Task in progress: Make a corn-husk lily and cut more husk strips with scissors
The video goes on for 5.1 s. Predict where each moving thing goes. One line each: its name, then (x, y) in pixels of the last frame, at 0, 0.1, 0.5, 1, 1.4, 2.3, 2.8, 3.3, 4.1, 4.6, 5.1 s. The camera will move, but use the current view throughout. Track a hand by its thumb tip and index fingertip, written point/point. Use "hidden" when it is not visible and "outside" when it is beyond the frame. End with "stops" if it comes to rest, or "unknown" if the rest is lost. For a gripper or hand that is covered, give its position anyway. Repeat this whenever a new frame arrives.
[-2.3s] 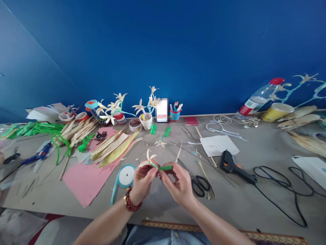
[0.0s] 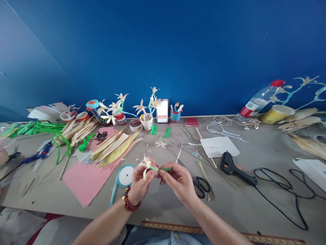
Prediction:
green tape strip: (166, 169) (166, 169) (168, 172) (164, 178) (167, 171) (166, 172) (166, 170) (166, 169) (167, 170) (163, 169) (162, 170)
left hand: (154, 173)/(154, 171) (154, 173)/(154, 172) (160, 171)/(158, 171) (159, 169)/(158, 170) (158, 170)/(157, 171) (159, 167)/(159, 167) (158, 167)/(157, 168) (158, 170)/(159, 174) (159, 168)/(158, 170) stops
right hand: (160, 172)/(160, 174) (161, 172)/(161, 175) (165, 173)/(163, 177) (165, 178)/(158, 173) (163, 173)/(162, 175) (166, 173)/(162, 173) (165, 171)/(162, 173) (163, 173)/(166, 174) (164, 171)/(165, 174) stops

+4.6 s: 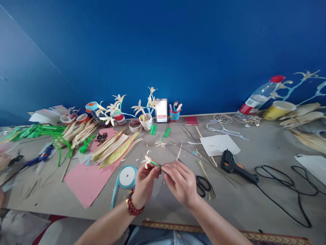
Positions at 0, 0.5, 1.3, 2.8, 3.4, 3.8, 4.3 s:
corn-husk lily with green stem: (149, 161) (147, 163) (149, 165) (146, 167) (147, 163) stops
right hand: (166, 172)/(158, 170) (165, 172)/(160, 172) (163, 171)/(165, 170) (162, 170)/(164, 174) (165, 171)/(163, 173) (165, 173)/(158, 170) (165, 174)/(160, 175)

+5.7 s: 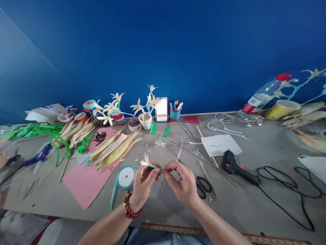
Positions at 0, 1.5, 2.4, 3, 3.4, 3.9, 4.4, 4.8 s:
corn-husk lily with green stem: (147, 163) (145, 165) (145, 163) (143, 171) (143, 171) (143, 171) (143, 170) (145, 168)
left hand: (157, 169)/(158, 169) (158, 170)/(158, 173) (158, 169)/(159, 171) (157, 171)/(159, 174) (156, 171)/(159, 173) (157, 171)/(158, 174) (156, 172)/(157, 173) (157, 170)/(157, 177)
right hand: (165, 170)/(165, 173) (165, 175)/(165, 176) (166, 176)/(159, 176) (165, 173)/(164, 175) (164, 172)/(165, 173) (166, 173)/(163, 176) (166, 176)/(161, 178) (200, 187)/(193, 183)

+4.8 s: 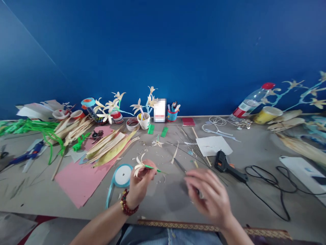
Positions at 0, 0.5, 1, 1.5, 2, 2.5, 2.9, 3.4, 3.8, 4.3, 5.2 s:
black hot glue gun: (226, 167) (225, 166) (225, 163) (245, 153) (188, 181) (179, 181) (177, 180) (177, 181) (176, 181) (175, 180) (181, 183)
right hand: (193, 183)/(187, 179) (229, 173)/(227, 166) (232, 169)/(230, 164) (245, 154)/(232, 161) (190, 188)/(184, 187) (184, 186)/(181, 189) (183, 186)/(183, 189) (183, 187)/(185, 189) (185, 185)/(187, 190) (184, 186)/(187, 190) (192, 186)/(189, 182)

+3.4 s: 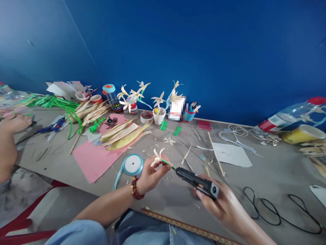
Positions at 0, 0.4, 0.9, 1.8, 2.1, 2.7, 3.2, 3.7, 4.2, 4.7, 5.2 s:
black hot glue gun: (199, 183) (199, 183) (199, 182) (207, 187) (241, 172) (248, 173) stops
right hand: (197, 191)/(197, 192) (199, 189)/(200, 194) (198, 190)/(200, 194) (207, 192)/(203, 187) (240, 180)/(241, 174) (221, 177)/(220, 171) (176, 170)/(174, 165) (176, 171)/(174, 168) (177, 170)/(174, 167) (176, 171)/(174, 165) (175, 170)/(175, 171)

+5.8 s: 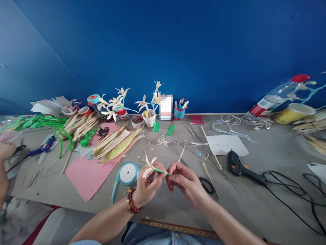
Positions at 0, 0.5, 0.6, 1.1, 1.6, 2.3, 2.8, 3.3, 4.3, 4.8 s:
corn-husk lily with green stem: (152, 168) (152, 169) (152, 169) (151, 170) (149, 166) (151, 163) (151, 169) (151, 171) (152, 180) (151, 168)
narrow corn-husk strip: (182, 153) (182, 153) (182, 153) (182, 153) (182, 153) (180, 153) (166, 178) (164, 180) (168, 181) (166, 177)
left hand: (165, 171)/(166, 176) (163, 171)/(166, 176) (163, 172)/(166, 175) (161, 171)/(164, 175) (161, 169)/(162, 176) (162, 167)/(162, 175) (163, 172)/(163, 175) (163, 173)/(165, 177) (165, 182)/(169, 183) (164, 175)/(165, 173)
right hand: (169, 175)/(172, 176) (168, 174)/(171, 177) (168, 174)/(171, 176) (172, 174)/(172, 170) (201, 167)/(200, 173) (185, 155)/(183, 157) (175, 176)/(173, 181) (174, 175)/(174, 180) (170, 182)/(177, 186) (171, 175)/(172, 180)

